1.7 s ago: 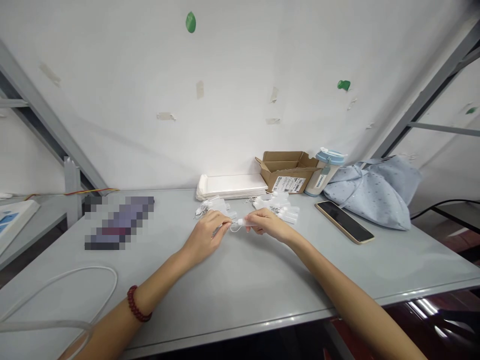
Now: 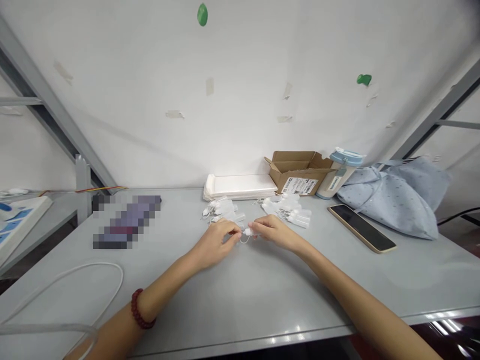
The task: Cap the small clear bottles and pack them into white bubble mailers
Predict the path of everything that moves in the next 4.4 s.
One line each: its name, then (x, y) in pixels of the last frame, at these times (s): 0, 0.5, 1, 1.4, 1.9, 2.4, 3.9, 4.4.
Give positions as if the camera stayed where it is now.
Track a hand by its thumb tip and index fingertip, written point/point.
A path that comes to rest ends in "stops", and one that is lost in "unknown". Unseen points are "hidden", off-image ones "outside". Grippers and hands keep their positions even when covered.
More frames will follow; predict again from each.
small clear bottle with white cap: (248, 231) (238, 221) (243, 221) (243, 221) (243, 221) hidden hidden hidden
small clear bottle with white cap: hidden (269, 205) (269, 204) (267, 207) (261, 204) (255, 211) (250, 221) (247, 226)
left hand: (240, 233)/(243, 241) (227, 222)/(225, 230) (227, 221)/(223, 224) (233, 231)/(229, 230) (236, 222)/(233, 219) (235, 218)/(237, 226) (239, 227)/(243, 234) (239, 231)/(242, 241)
right hand: (248, 223)/(260, 239) (265, 210)/(267, 210) (269, 215)/(269, 207) (270, 215)/(269, 215) (269, 200)/(265, 205) (264, 203)/(260, 212) (256, 212)/(256, 222) (251, 218)/(251, 227)

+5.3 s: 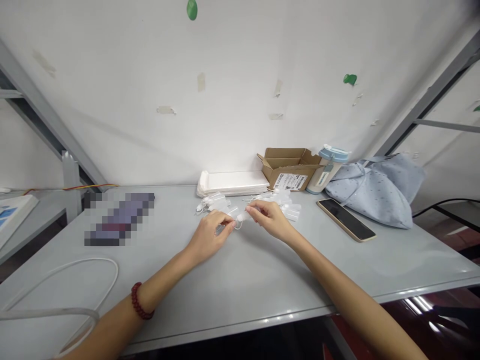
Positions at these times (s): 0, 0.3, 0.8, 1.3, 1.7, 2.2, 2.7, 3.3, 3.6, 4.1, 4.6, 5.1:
small clear bottle with white cap: (242, 216) (230, 225) stops
small clear bottle with white cap: hidden hidden (263, 199) (262, 199) (261, 201) (253, 200) (246, 206) (243, 209) (242, 209) (242, 208) (242, 209) (237, 214)
left hand: (235, 223)/(236, 229) (214, 204)/(214, 213) (213, 206)/(212, 210) (211, 206)/(211, 207) (212, 206)/(213, 210) (216, 208)/(218, 211) (227, 214)/(230, 215) (229, 211)/(226, 222) (229, 212)/(228, 222) (229, 212)/(227, 223) (229, 212)/(227, 222) (227, 216)/(224, 226)
right hand: (247, 208)/(247, 216) (257, 198)/(255, 195) (266, 203)/(262, 201) (266, 208)/(260, 202) (264, 208)/(259, 201) (260, 197)/(257, 199) (254, 201)/(250, 206) (252, 204)/(247, 206) (251, 204)/(247, 208) (251, 203)/(248, 207) (251, 204)/(247, 208) (246, 209)/(243, 217)

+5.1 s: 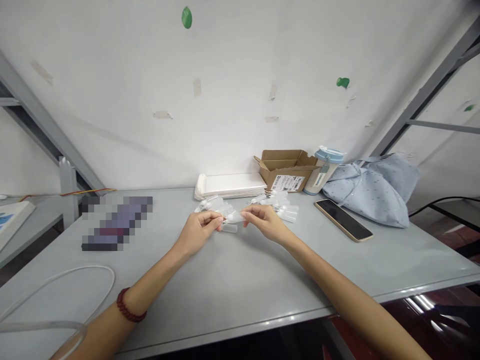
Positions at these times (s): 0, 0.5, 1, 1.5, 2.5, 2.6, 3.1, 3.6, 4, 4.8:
small clear bottle with white cap: (235, 217) (232, 218) (232, 216) (232, 217) (211, 198) (211, 198) (212, 204) stops
small clear bottle with white cap: hidden hidden hidden hidden hidden hidden hidden (259, 205) (260, 204) (254, 217)
left hand: (224, 219)/(222, 229) (224, 218)/(221, 228) (221, 212)/(216, 229) (223, 215)/(219, 226) (201, 201)/(202, 206) (201, 202)/(202, 205) (205, 203)/(207, 208) (206, 205)/(207, 210) (209, 206)/(210, 213) (219, 214)/(221, 208)
right hand: (244, 212)/(241, 220) (240, 215)/(235, 221) (241, 213)/(237, 214) (241, 213)/(237, 218) (260, 203)/(256, 201) (264, 204)/(257, 200) (264, 205)/(255, 202) (255, 208)/(255, 206) (255, 205)/(252, 202) (249, 206)/(243, 203)

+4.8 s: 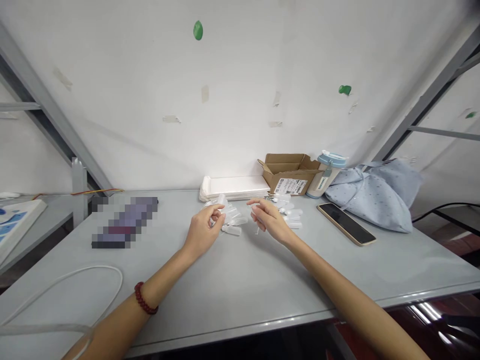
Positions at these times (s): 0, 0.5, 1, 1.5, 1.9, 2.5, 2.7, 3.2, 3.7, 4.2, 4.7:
small clear bottle with white cap: (258, 219) (249, 225) (247, 230) (247, 229) (248, 229) (249, 230) (250, 230) (249, 231) (250, 237) (239, 218) (240, 220)
left hand: (224, 215)/(226, 209) (233, 223)/(237, 226) (237, 227)/(243, 229) (238, 226)/(241, 236) (239, 227)/(241, 237) (240, 228)/(243, 236) (240, 228)/(244, 235) (240, 228)/(243, 236) (240, 238)/(245, 244) (230, 218)/(231, 228) (232, 221)/(231, 230)
right hand: (253, 207)/(247, 205) (243, 216)/(244, 224) (242, 220)/(246, 232) (241, 220)/(243, 232) (241, 219)/(243, 232) (243, 220)/(243, 233) (242, 221)/(242, 233) (242, 221)/(244, 233) (242, 227)/(247, 237) (245, 216)/(244, 217) (245, 215)/(243, 220)

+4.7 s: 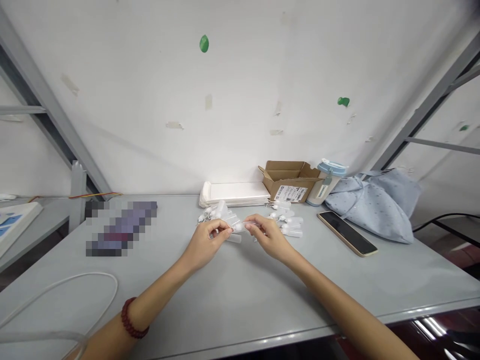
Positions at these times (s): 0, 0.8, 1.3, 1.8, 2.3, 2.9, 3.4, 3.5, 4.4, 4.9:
small clear bottle with white cap: (240, 227) (241, 224) (221, 210) (220, 209) (220, 210) (220, 210) (220, 210) (220, 210) hidden hidden
small clear bottle with white cap: hidden hidden hidden hidden (266, 224) (261, 219) (256, 220) (256, 220) (246, 215) (243, 219)
left hand: (233, 229)/(231, 238) (231, 227)/(232, 228) (218, 220)/(219, 224) (206, 215)/(209, 213) (206, 214)/(206, 204) (211, 214)/(210, 210) (209, 215)/(212, 216) (208, 215)/(211, 214) (223, 217)/(228, 217) (227, 219)/(231, 225)
right hand: (246, 223)/(243, 227) (247, 220)/(243, 223) (246, 221)/(246, 212) (261, 215)/(256, 213) (274, 220)/(261, 217) (268, 223)/(258, 218) (262, 223)/(254, 217) (260, 222)/(253, 217) (250, 218)/(244, 216) (249, 220)/(247, 229)

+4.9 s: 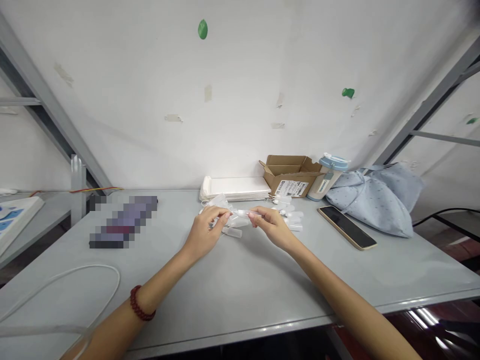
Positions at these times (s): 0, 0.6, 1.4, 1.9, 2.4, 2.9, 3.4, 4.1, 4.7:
small clear bottle with white cap: (243, 213) (242, 214) (241, 220) (240, 219) (240, 218) (239, 221) (224, 210) (224, 210) hidden
small clear bottle with white cap: hidden hidden hidden hidden hidden hidden hidden (273, 204) (238, 220)
left hand: (227, 213)/(232, 219) (227, 213)/(232, 218) (230, 218)/(234, 227) (231, 223)/(234, 228) (229, 220)/(231, 223) (229, 224)/(229, 230) (210, 209)/(212, 212) (214, 215)/(216, 218) (231, 219)/(232, 216)
right hand: (249, 214)/(247, 223) (248, 214)/(245, 222) (247, 218)/(243, 223) (245, 222)/(242, 222) (246, 221)/(243, 218) (243, 224)/(240, 221) (280, 207)/(271, 205) (278, 210)/(271, 209) (247, 222)/(239, 215)

